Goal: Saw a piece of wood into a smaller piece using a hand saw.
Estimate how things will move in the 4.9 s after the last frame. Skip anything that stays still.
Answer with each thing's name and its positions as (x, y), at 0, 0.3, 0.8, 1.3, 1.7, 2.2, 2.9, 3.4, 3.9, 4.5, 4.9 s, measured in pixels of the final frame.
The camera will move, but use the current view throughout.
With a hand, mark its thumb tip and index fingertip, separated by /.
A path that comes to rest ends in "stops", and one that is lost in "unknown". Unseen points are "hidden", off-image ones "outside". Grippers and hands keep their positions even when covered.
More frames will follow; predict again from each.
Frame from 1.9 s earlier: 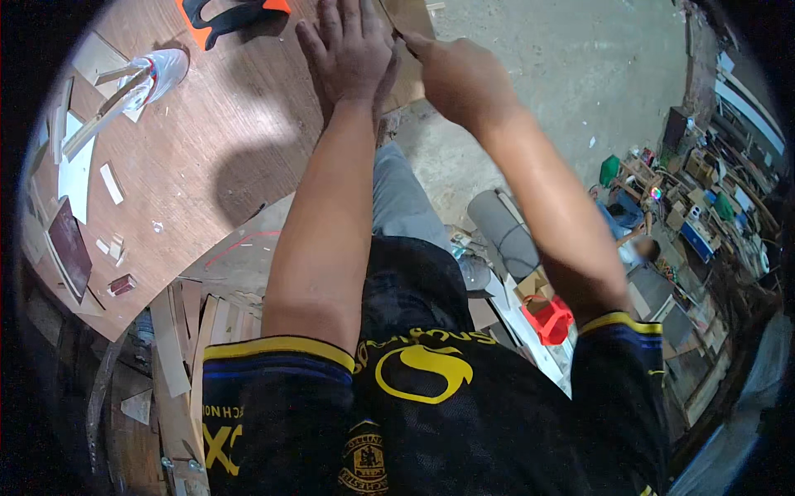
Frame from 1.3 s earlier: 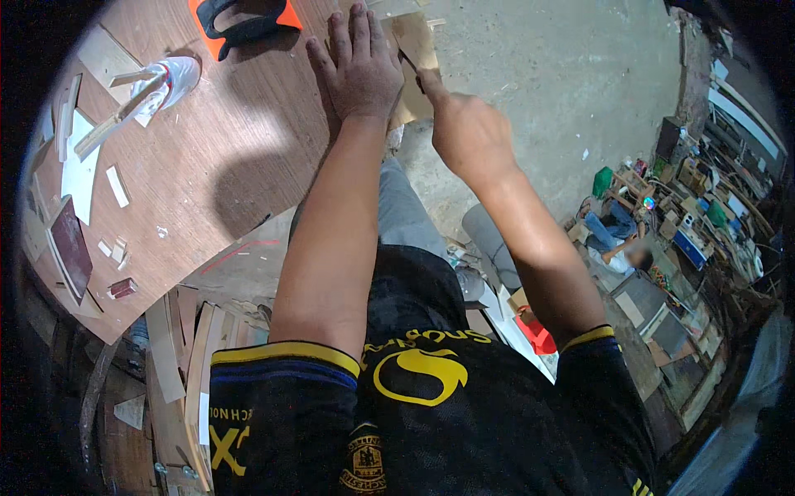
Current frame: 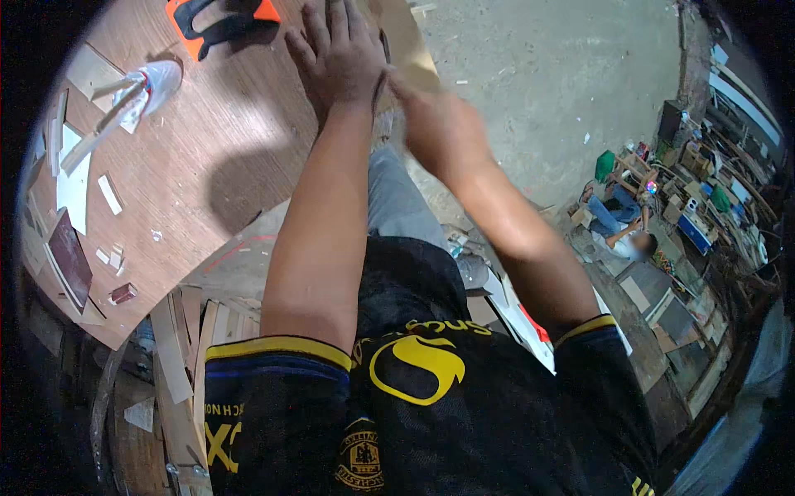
plywood board: (397, 52) (386, 58) (387, 62) (377, 63) (363, 74) (370, 70) (375, 64) (376, 69) (375, 66) (383, 68) (392, 60)
knife with black handle: (388, 60) (405, 64) (410, 62) (408, 52) (416, 27) (425, 28) (418, 37) (393, 43) (396, 44) (408, 58) (483, 63)
left hand: (372, 29)/outside (365, 31)/outside (367, 31)/(347, 1) (357, 22)/outside (398, 4)/(382, 1) outside/(370, 1) outside outside outside outside/(380, 1) outside
right hand: (429, 113)/(402, 77) (440, 102)/(414, 66) (423, 81)/(399, 55) (415, 84)/(393, 59) (413, 82)/(391, 61) (440, 94)/(416, 70) (429, 84)/(406, 57) (422, 75)/(398, 52) (433, 79)/(403, 53) (442, 95)/(417, 66) (451, 111)/(440, 80)

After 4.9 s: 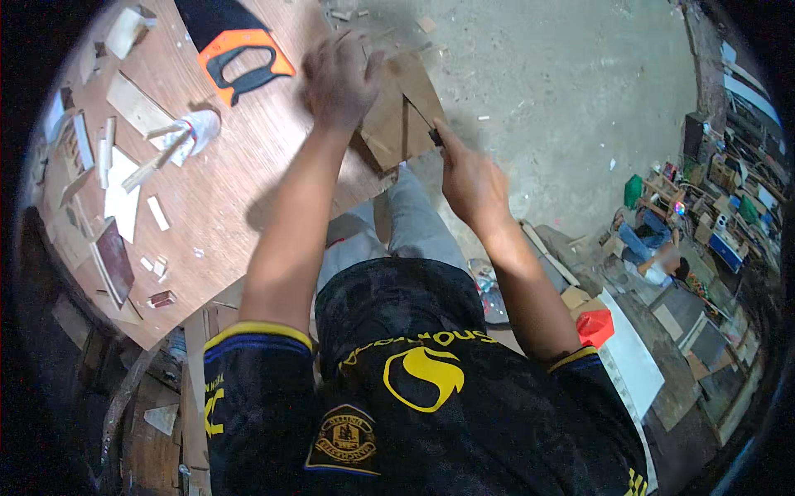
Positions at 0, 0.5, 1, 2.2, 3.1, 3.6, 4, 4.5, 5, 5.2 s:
plywood board: (395, 109) (374, 118) (366, 194) (239, 302) (207, 251) (335, 105) (353, 89) (370, 76) stops
hand saw with orange handle: (234, 43) (234, 43) (234, 43) (234, 43) (207, 22) (482, 53) (501, 73) (426, 54) (379, 28) (366, 24)
knife with black handle: (426, 122) (458, 147) (465, 213) (330, 180) (245, 212) stops
left hand: (381, 49)/(360, 32) (352, 130)/(344, 120) (375, 248)/(346, 226) (221, 326)/(217, 301) (193, 264)/(183, 250) (313, 95)/(284, 94) (349, 88)/(317, 58) (358, 75)/(337, 39) (360, 70)/(342, 34) (362, 72)/(342, 35)
right hand: (450, 152)/(440, 124) (481, 190)/(468, 143) (483, 225)/(469, 191) (365, 168)/(345, 157) (300, 73)/(291, 59) (528, 178)/(535, 174) (540, 177)/(542, 170) (487, 178)/(493, 166) (438, 153)/(449, 138) (434, 152)/(441, 138)

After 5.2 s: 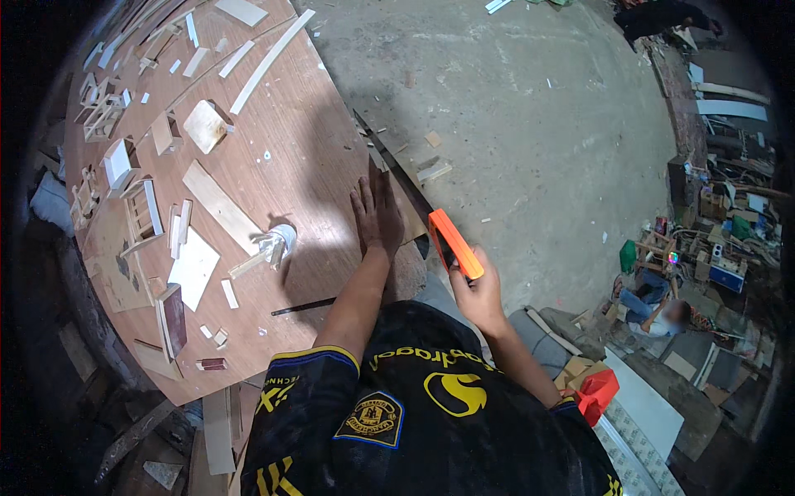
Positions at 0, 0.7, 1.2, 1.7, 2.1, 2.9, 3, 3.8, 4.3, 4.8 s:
plywood board: (400, 208) (404, 204) (405, 206) (407, 205) (409, 206) (409, 215) (408, 217) (407, 204) (409, 198) (400, 181)
hand saw with orange handle: (420, 202) (411, 213) (449, 269) (445, 259) (414, 199) (419, 217) (417, 214) (396, 167) (387, 162) (377, 132)
left hand: (398, 203)/(384, 174) (392, 202)/(383, 173) (391, 200)/(384, 173) (394, 203)/(389, 174) (399, 199)/(391, 173) (394, 206)/(391, 180) (394, 207)/(390, 182) (401, 201)/(382, 179) (405, 204)/(380, 180) (395, 183)/(371, 159)
right hand: (454, 270)/(458, 261) (429, 282)/(437, 268) (459, 336)/(466, 317) (469, 335)/(475, 324) (452, 280)/(458, 264) (456, 291)/(462, 280) (451, 287)/(459, 276) (430, 241)/(435, 229) (422, 230)/(426, 223) (418, 200)/(423, 188)

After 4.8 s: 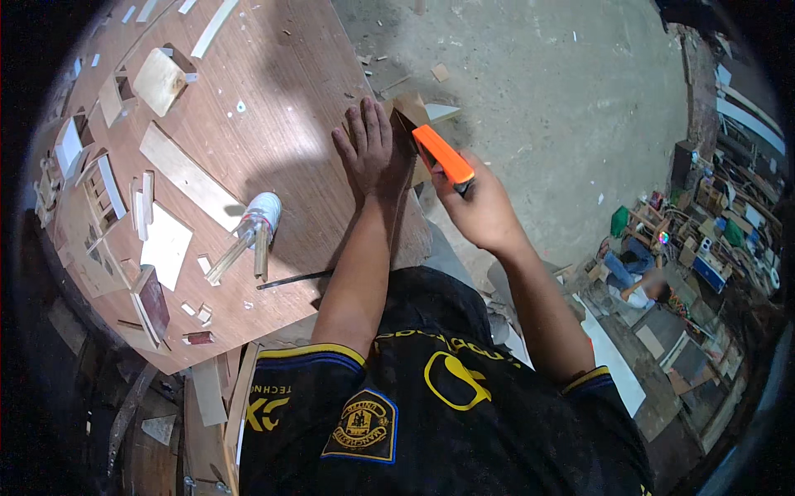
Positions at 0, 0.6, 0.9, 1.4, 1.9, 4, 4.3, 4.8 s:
plywood board: (407, 136) (386, 114) (387, 115) (395, 110) (393, 112) (402, 112) stops
hand saw with orange handle: (424, 136) (412, 107) (402, 108) (421, 114) (416, 160) (559, 275) (501, 330) (378, 348)
left hand: (400, 137)/(373, 107) (380, 115)/(359, 89) (392, 112)/(362, 85) (375, 109)/(360, 83) (363, 115)/(354, 79) (386, 106)/(366, 76) stops
right hand: (437, 179)/(444, 162) (424, 129)/(428, 113) (406, 129)/(418, 124) (432, 144)/(439, 137) (424, 208)/(430, 201) (588, 406)/(611, 378) (506, 480)/(544, 432) outside/(365, 461)

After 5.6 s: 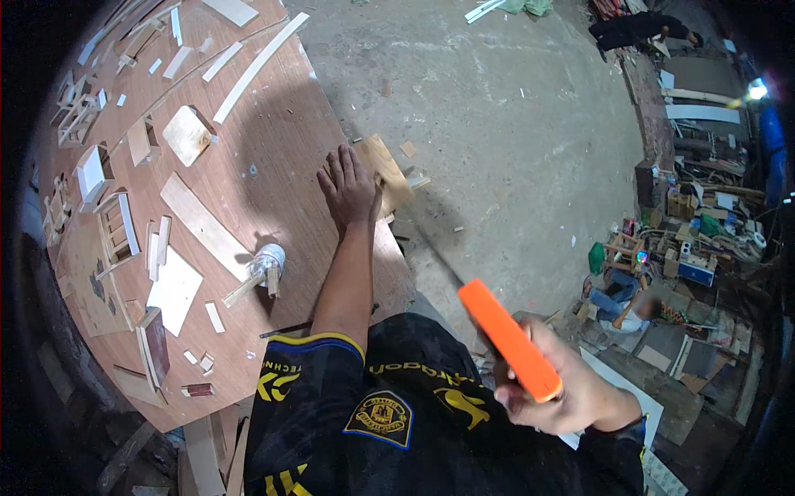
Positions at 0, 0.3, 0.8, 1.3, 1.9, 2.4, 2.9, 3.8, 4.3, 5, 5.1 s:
plywood board: (381, 177) (379, 179) (379, 179) (378, 181) (377, 180) (377, 182) (376, 181) (375, 181) (372, 182) (369, 190) (367, 190)
hand saw with orange handle: (467, 291) (498, 260) (490, 208) (475, 185) (473, 193) (463, 204) (467, 192) (454, 199) (439, 199) (480, 158) (492, 184)
right hand: (498, 404)/(512, 362) (533, 365)/(548, 330) (551, 257)/(552, 245) (532, 221)/(531, 221) (540, 215)/(544, 223) (515, 244)/(516, 261) (536, 242)/(543, 266) (521, 266)/(528, 278) (472, 241)/(487, 255) (505, 213)/(508, 228) (516, 237)/(519, 251)

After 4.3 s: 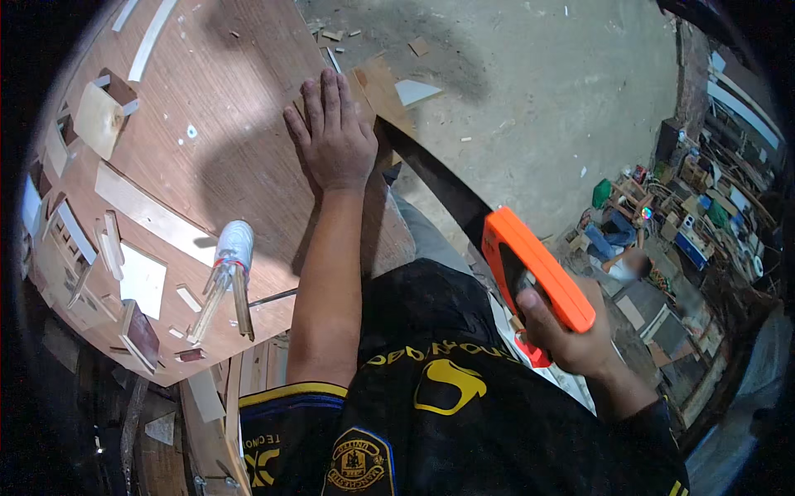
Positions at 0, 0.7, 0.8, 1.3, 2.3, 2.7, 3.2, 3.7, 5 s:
plywood board: (373, 117) (367, 126) (364, 125) (360, 129) (381, 273) (293, 340) (223, 364) (204, 372) (166, 372)
hand saw with orange handle: (482, 226) (560, 161) (562, 199) (551, 254) (481, 174) (343, 152) (320, 89) (300, 109) (300, 109)
left hand: (356, 107)/(340, 72) (355, 99)/(341, 68) (351, 96)/(336, 66) (309, 127)/(294, 116) (362, 302)/(357, 292) (294, 363)/(285, 352) (229, 382)/(222, 372) (220, 385)/(210, 375) (172, 387)/(178, 385)
right hand: (511, 290)/(521, 294) (559, 231)/(556, 251) (559, 256)/(556, 273) (549, 282)/(540, 306) (500, 263)/(505, 249) (408, 235)/(413, 228) (390, 185)/(377, 167) (383, 273)/(379, 265) (51, 259)/(52, 245)

